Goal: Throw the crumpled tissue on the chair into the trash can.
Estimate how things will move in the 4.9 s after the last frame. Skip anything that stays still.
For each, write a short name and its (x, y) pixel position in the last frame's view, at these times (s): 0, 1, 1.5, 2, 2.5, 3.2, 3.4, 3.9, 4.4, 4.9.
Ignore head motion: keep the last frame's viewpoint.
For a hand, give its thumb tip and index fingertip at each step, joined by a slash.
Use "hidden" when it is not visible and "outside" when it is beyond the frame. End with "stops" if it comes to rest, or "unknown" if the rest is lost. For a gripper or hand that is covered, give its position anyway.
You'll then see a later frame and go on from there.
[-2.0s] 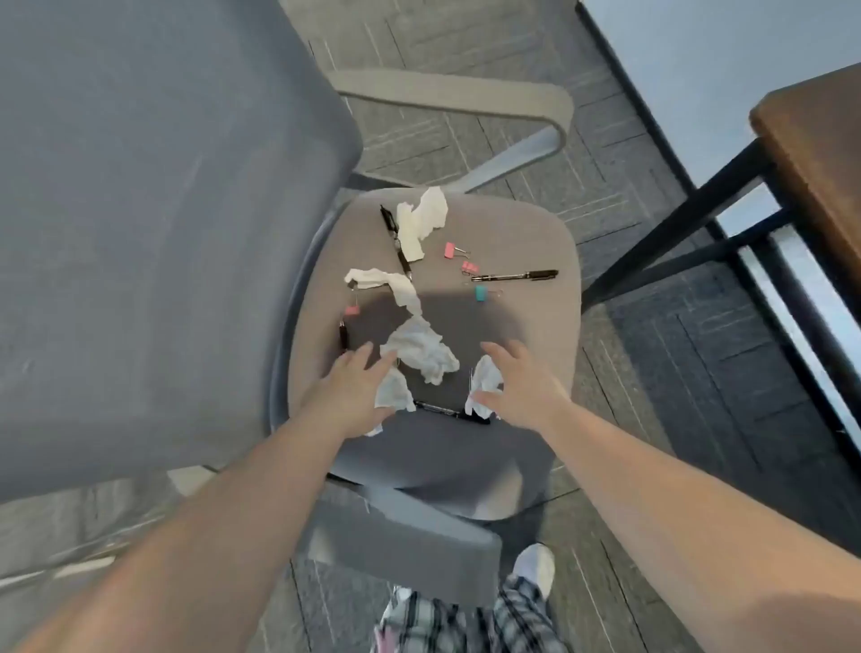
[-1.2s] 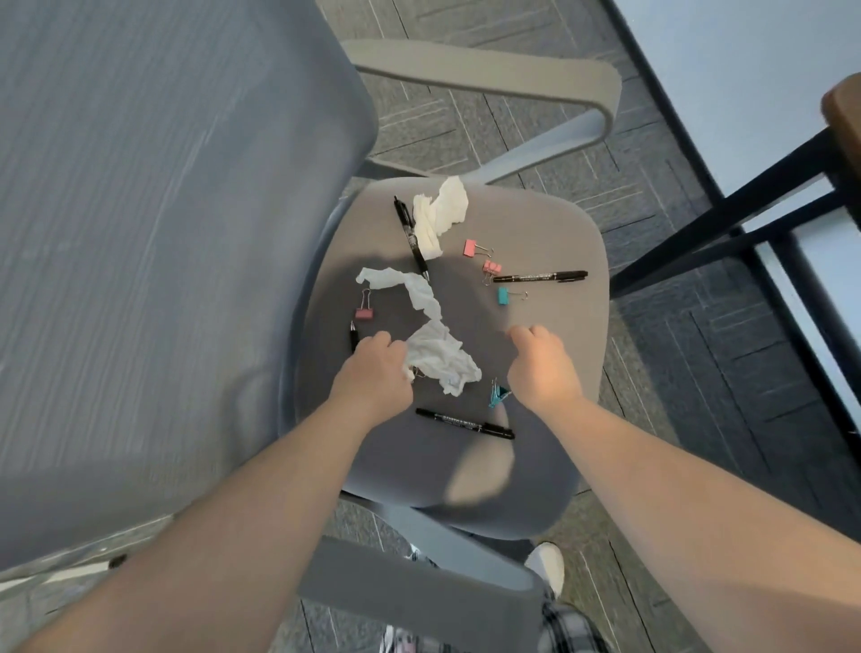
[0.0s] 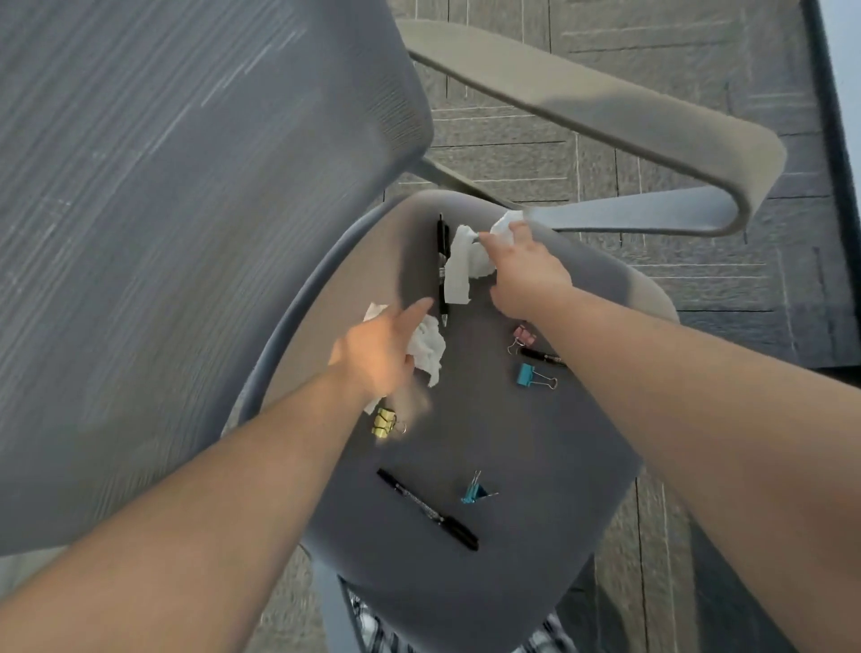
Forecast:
crumpled white tissues: (414, 345) (376, 355) (504, 395) outside outside outside outside outside outside outside
crumpled white tissues: (471, 256) (451, 283) (599, 435) outside outside outside outside outside outside outside
left hand: (398, 354)/(423, 306) (351, 364)/(354, 337) (476, 420)/(503, 386) outside outside outside outside outside outside outside
right hand: (507, 288)/(482, 236) (466, 299)/(479, 289) (604, 481)/(624, 475) outside outside outside outside outside outside outside

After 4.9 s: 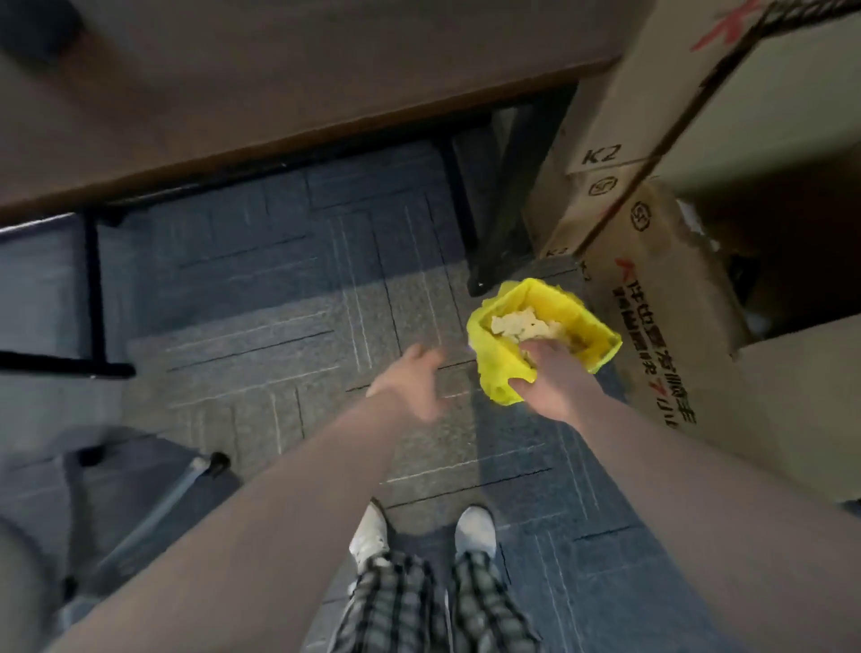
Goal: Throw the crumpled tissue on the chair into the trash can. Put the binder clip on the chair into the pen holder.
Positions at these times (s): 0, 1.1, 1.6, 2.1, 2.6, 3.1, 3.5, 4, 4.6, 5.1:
left hand: (452, 400)/(442, 345) outside outside outside outside outside outside outside outside outside
right hand: (508, 378)/(523, 344) outside outside outside outside outside outside outside outside outside

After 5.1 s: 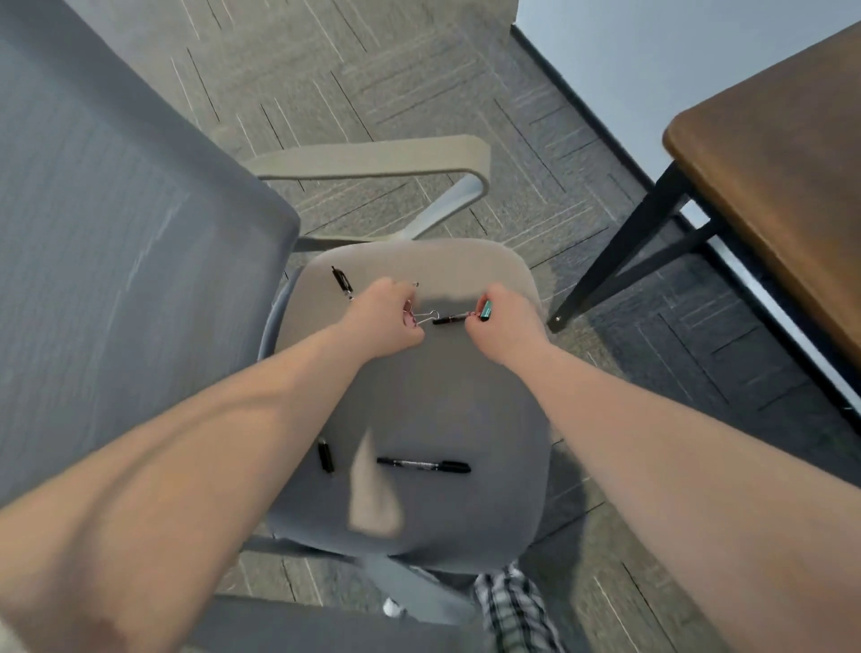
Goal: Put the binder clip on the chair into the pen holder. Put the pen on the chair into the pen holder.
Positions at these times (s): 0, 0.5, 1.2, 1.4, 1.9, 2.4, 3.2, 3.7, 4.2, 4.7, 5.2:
pink and yellow binder clips: (414, 318) (628, 314) outside outside outside outside outside stops
teal and pink binder clips: (484, 311) (798, 359) outside outside outside outside outside stops
black marker pens: (424, 464) (424, 464) (424, 464) (424, 464) (424, 464) (424, 464) (424, 464) (424, 464) (424, 464) (424, 464) (411, 446)
left hand: (411, 322)/(407, 313) (648, 330)/(645, 326) outside outside outside outside outside outside (439, 436)/(426, 364) (339, 462)/(331, 430) (334, 434)/(308, 390)
right hand: (474, 314)/(481, 311) (795, 354)/(813, 361) outside outside outside outside outside outside (570, 408)/(580, 344) (440, 463)/(438, 423) (427, 450)/(415, 433)

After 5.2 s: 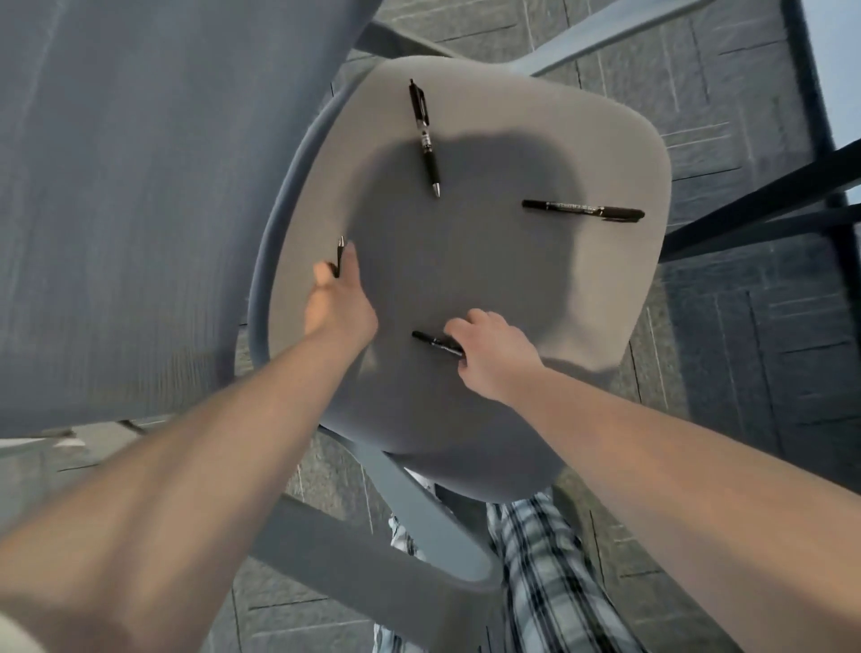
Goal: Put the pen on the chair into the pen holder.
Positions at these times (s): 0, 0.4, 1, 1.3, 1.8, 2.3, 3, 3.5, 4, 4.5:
black click pens: (425, 139) (425, 139) (426, 104) (480, 126) (668, 31) outside hidden hidden outside outside
black marker pens: (444, 345) (490, 263) (557, 206) (579, 207) (779, 164) outside hidden hidden outside outside
left hand: (358, 301)/(340, 238) (377, 240)/(362, 194) (443, 149)/(411, 132) (458, 165)/(456, 155) (652, 88)/(654, 87) outside unknown
right hand: (465, 356)/(455, 332) (513, 270)/(509, 256) (584, 211)/(581, 194) (610, 211)/(606, 199) (812, 190)/(830, 186) outside unknown

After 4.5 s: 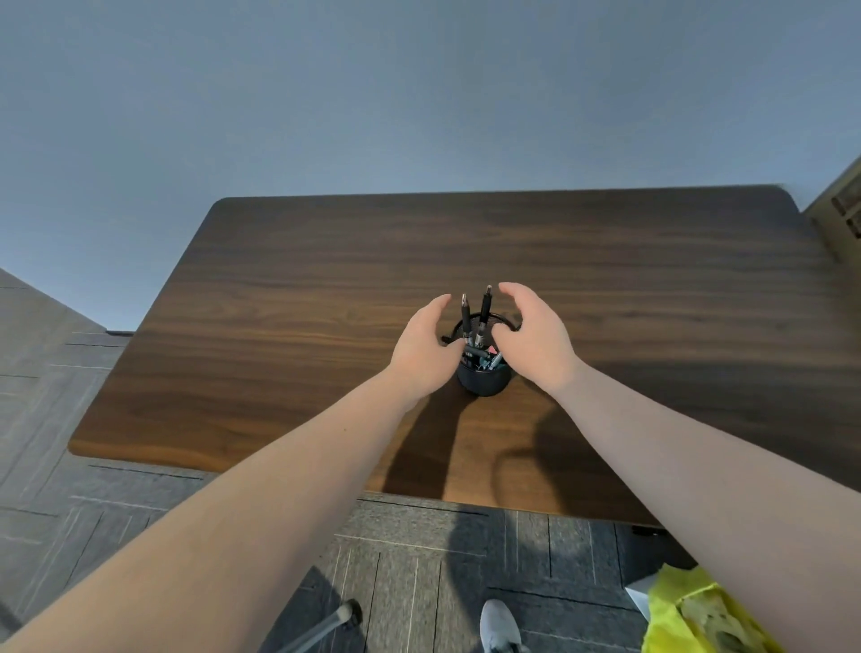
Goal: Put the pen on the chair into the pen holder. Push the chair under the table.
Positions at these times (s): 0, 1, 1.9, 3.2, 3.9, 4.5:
left hand: (461, 337)/(447, 290) outside unknown
right hand: (499, 322)/(502, 278) outside unknown

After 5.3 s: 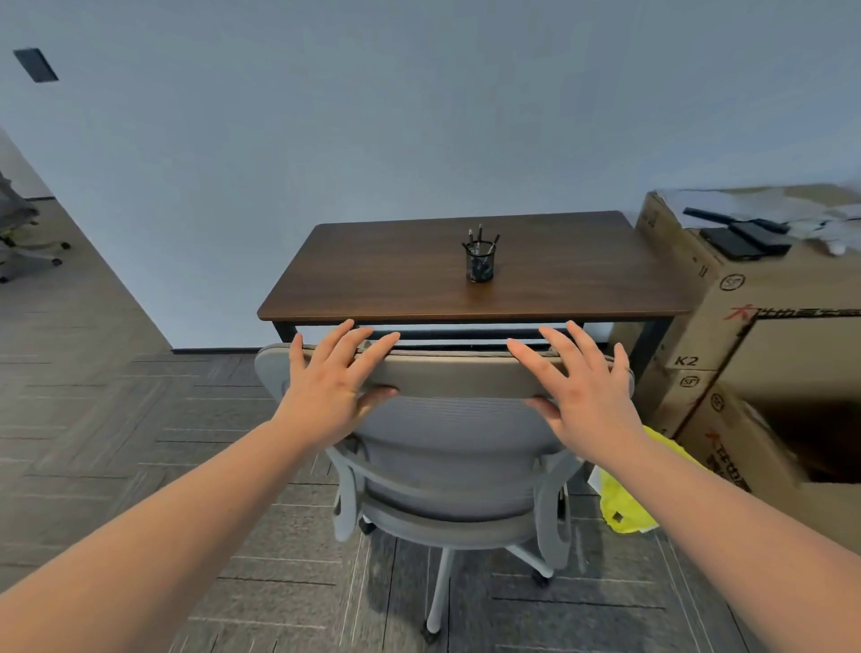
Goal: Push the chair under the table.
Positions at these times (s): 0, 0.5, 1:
gray office chair: (448, 447) (484, 402) (490, 392)
left hand: (394, 388)/(391, 336) (443, 340)/(446, 294) (460, 332)/(461, 285)
right hand: (532, 409)/(513, 340) (566, 356)/(553, 294) (578, 344)/(567, 284)

